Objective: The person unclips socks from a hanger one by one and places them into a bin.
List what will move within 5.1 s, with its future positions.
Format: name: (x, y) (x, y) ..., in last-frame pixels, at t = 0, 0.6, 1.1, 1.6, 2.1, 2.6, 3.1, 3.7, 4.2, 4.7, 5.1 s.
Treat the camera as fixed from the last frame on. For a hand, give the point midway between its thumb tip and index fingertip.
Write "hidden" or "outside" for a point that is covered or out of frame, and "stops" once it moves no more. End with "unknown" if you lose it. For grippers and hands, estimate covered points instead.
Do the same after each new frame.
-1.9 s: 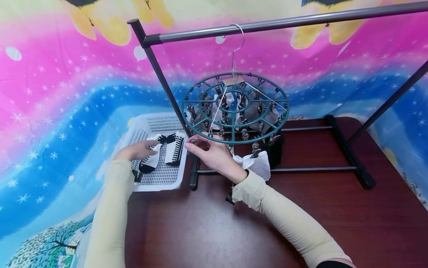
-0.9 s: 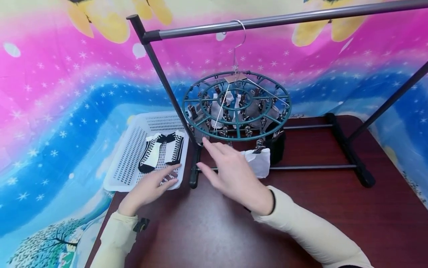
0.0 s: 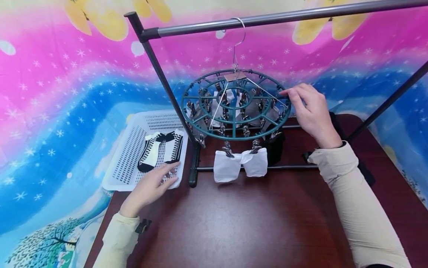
white sock: (226, 167) (226, 167) (208, 172) (189, 173) (187, 176) (186, 175) (183, 173) (183, 173) (184, 174) stops
left hand: (181, 171) (204, 158) (210, 169) (191, 169) (187, 171) (186, 171) (184, 169) (183, 169) (184, 171) stops
right hand: (288, 91) (286, 104) (285, 108) (281, 111) (277, 107) (236, 140) (205, 158) (196, 143) (197, 142) (199, 142) (202, 140)

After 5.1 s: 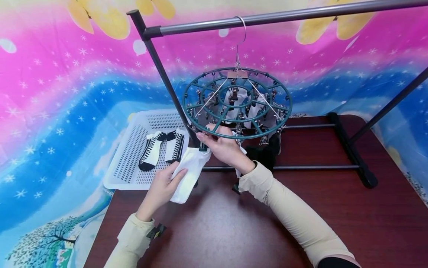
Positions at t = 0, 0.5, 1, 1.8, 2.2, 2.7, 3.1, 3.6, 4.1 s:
white sock: (189, 174) (185, 175) (177, 178) (168, 158) (163, 143) (164, 133) (167, 122) (172, 122) (173, 129)
left hand: (188, 172) (184, 175) (180, 169) (166, 145) (156, 129) (162, 120) (164, 113) (171, 117) (175, 125)

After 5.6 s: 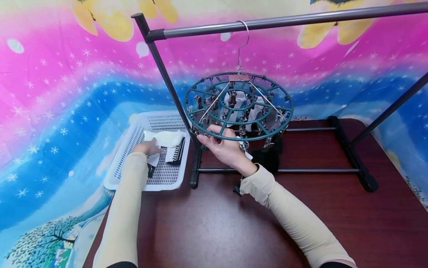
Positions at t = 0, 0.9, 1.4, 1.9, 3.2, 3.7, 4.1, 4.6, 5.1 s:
white sock: (249, 156) (249, 156) (249, 156) (249, 156) (219, 173) (204, 179) (197, 178) (192, 178) (187, 176)
left hand: (159, 144) (160, 145) (164, 136) (193, 152) (221, 170) (206, 171) (200, 173) (194, 171) (188, 169)
right hand: (204, 141) (199, 143) (217, 143) (288, 86) (283, 112) (280, 115) (282, 104) (245, 139) (211, 163)

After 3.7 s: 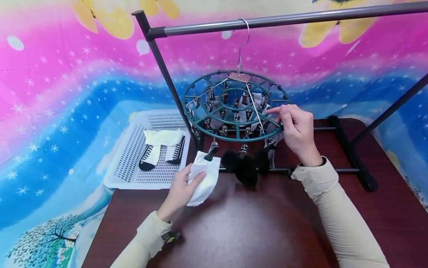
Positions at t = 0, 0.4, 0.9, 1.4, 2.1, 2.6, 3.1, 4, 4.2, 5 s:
white sock: (204, 178) (198, 178) (192, 177) (187, 175) (183, 175) (184, 172) (187, 171) (175, 170) (173, 169) (163, 154)
left hand: (207, 170) (200, 172) (194, 170) (188, 169) (185, 168) (184, 167) (186, 167) (172, 170) (171, 168) (170, 151)
right hand: (281, 114) (283, 103) (246, 138) (211, 162) (203, 146) (199, 144) (201, 146) (207, 145) stops

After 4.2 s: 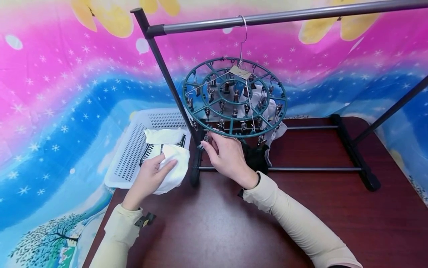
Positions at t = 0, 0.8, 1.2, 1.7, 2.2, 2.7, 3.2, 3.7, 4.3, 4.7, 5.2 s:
white sock: (173, 168) (163, 153) stops
left hand: (171, 167) (170, 150) (172, 148) (176, 149) (169, 148) (158, 148) (156, 144) (156, 149) (163, 151) (163, 151) (169, 145)
right hand: (207, 144) (206, 144) (206, 144) (205, 143) (205, 143) (205, 144) (204, 143) (204, 144) (204, 145) (212, 146) (278, 96)

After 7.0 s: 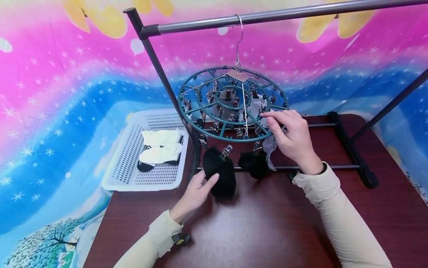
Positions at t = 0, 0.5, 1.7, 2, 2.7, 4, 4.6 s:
black sock: (220, 174) (201, 176) (187, 175) (185, 175) (187, 176) (190, 179) (185, 181)
left hand: (222, 174) (201, 174) (184, 174) (182, 174) (183, 175) (188, 181) (184, 182)
right hand: (267, 116) (261, 119) (218, 160) (206, 155) (202, 150) (202, 143) (202, 144)

